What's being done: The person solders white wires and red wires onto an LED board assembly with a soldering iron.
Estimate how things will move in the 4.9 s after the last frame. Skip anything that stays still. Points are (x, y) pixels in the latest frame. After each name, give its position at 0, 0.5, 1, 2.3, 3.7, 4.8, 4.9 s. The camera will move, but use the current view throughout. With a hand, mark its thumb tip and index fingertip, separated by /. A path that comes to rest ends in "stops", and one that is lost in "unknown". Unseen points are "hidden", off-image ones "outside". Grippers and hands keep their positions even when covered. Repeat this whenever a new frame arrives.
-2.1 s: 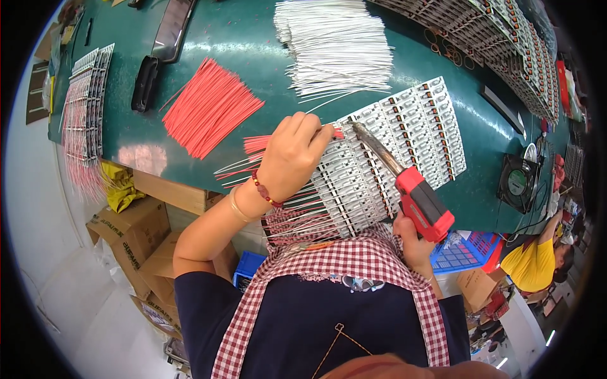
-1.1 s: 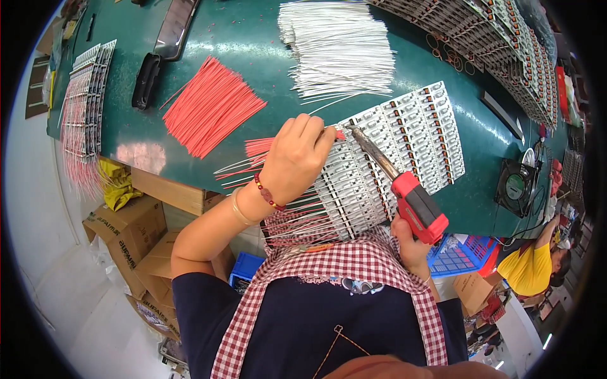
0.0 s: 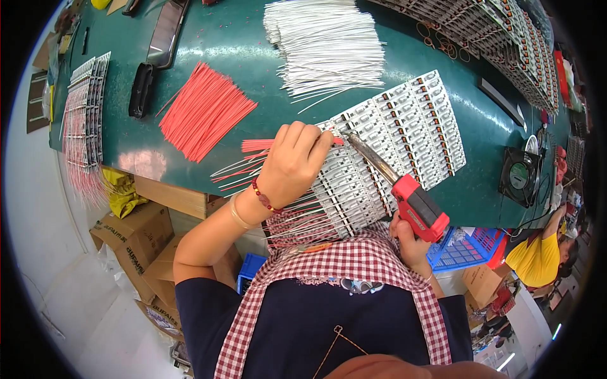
small bunch of red wires: (263, 145) (263, 146) (264, 147) (262, 169) (265, 172) stops
left hand: (317, 149)/(328, 134) (317, 150)/(328, 135) (318, 153)/(328, 135) (320, 161)/(331, 146) (325, 162)/(333, 146) stops
right hand: (392, 225)/(390, 210) (390, 225)/(388, 212) (389, 225)/(391, 218) (396, 230)/(393, 221) (406, 229)/(404, 226) (397, 231)/(401, 221) (397, 232)/(400, 222)

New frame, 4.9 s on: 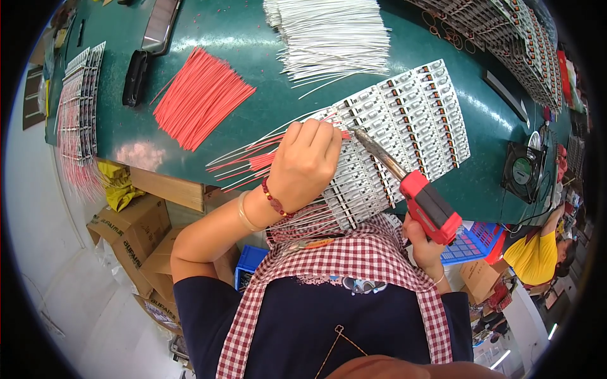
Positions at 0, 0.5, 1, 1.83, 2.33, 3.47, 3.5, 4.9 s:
red soldering gun: (420, 194) (427, 194) (429, 195) (414, 204) (412, 205) (416, 201) (418, 203) (541, 208)
small bunch of red wires: (264, 161) (265, 161) (263, 140) (267, 164) (266, 164) (267, 165) (266, 165) (254, 164)
left hand: (327, 149)/(335, 130) (327, 148)/(336, 131) (325, 148)/(336, 131) (326, 155)/(341, 141) (327, 155)/(339, 141) (329, 152)/(340, 139) (329, 152)/(340, 139) (312, 142)/(323, 132)
right hand: (399, 225)/(403, 214) (410, 223)/(409, 212) (413, 223)/(416, 198) (394, 230)/(396, 220) (394, 231)/(396, 221) (395, 227)/(396, 219) (396, 227)/(397, 219) (538, 212)/(535, 206)

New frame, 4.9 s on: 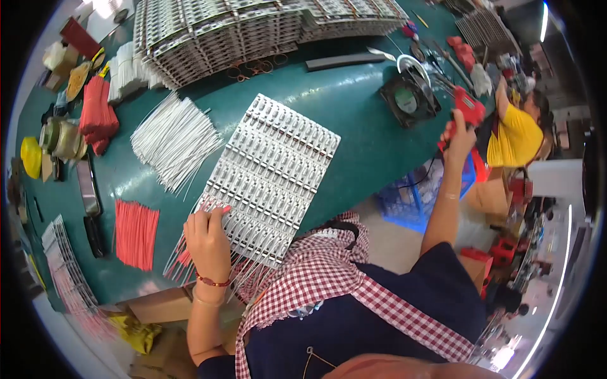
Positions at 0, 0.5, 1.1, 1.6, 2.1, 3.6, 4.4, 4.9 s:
red soldering gun: (465, 106) (409, 152) (333, 205) (338, 210) (342, 213) (352, 219) stops
small bunch of red wires: (186, 256) (167, 248) (200, 256) (200, 258) (202, 259) (209, 262) stops
left hand: (215, 219)/(218, 208) (204, 225)/(203, 214) (232, 225)/(235, 212) (233, 225)/(234, 212) (234, 223)/(235, 212) (244, 225)/(244, 213) (248, 225)/(244, 221) (243, 227)/(245, 214)
right hand: (464, 111)/(459, 110) (412, 179)/(389, 157) (337, 232)/(328, 215) (338, 239)/(335, 232) (340, 243)/(339, 235) (346, 252)/(345, 246) stops

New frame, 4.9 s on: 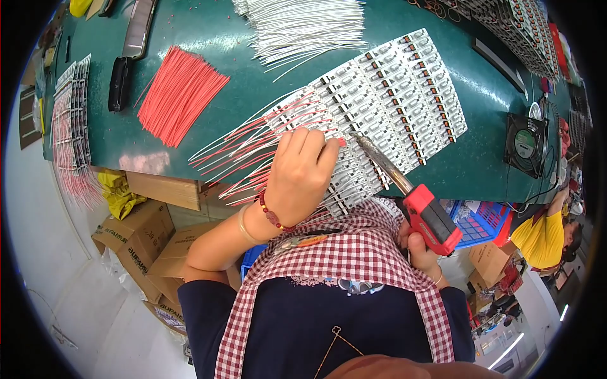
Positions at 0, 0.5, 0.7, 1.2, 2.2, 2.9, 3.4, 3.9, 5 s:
red soldering gun: (423, 208) (414, 207) (425, 203) (398, 196) (405, 176) (555, 194) hidden (559, 227) (532, 188)
small bunch of red wires: (262, 177) (261, 178) (261, 179) (252, 178) (241, 161) (174, 173) (247, 133) (301, 161) (416, 183)
right hand: (401, 236)/(398, 227) (397, 233)/(396, 224) (404, 232)/(400, 223) (384, 221)/(395, 201) (392, 206)/(395, 194) (543, 203)/(544, 178) unknown

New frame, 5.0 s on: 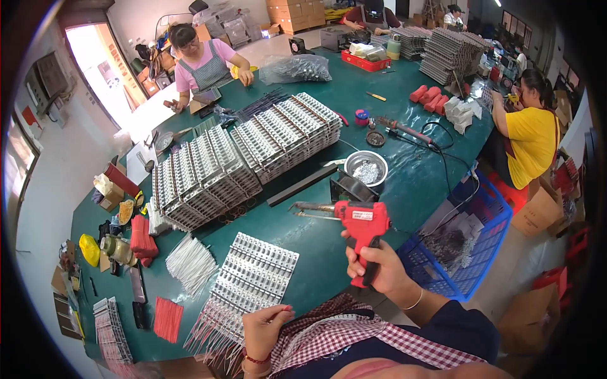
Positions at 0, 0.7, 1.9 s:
red soldering gun: (360, 222) (297, 274) (264, 300)
small bunch of red wires: (286, 309) (301, 317) (275, 324)
left hand: (286, 311)/(288, 307) (297, 314)/(301, 309) (272, 326)/(273, 320)
right hand: (365, 251)/(346, 233) (297, 310)/(304, 303) (274, 324)/(271, 300)

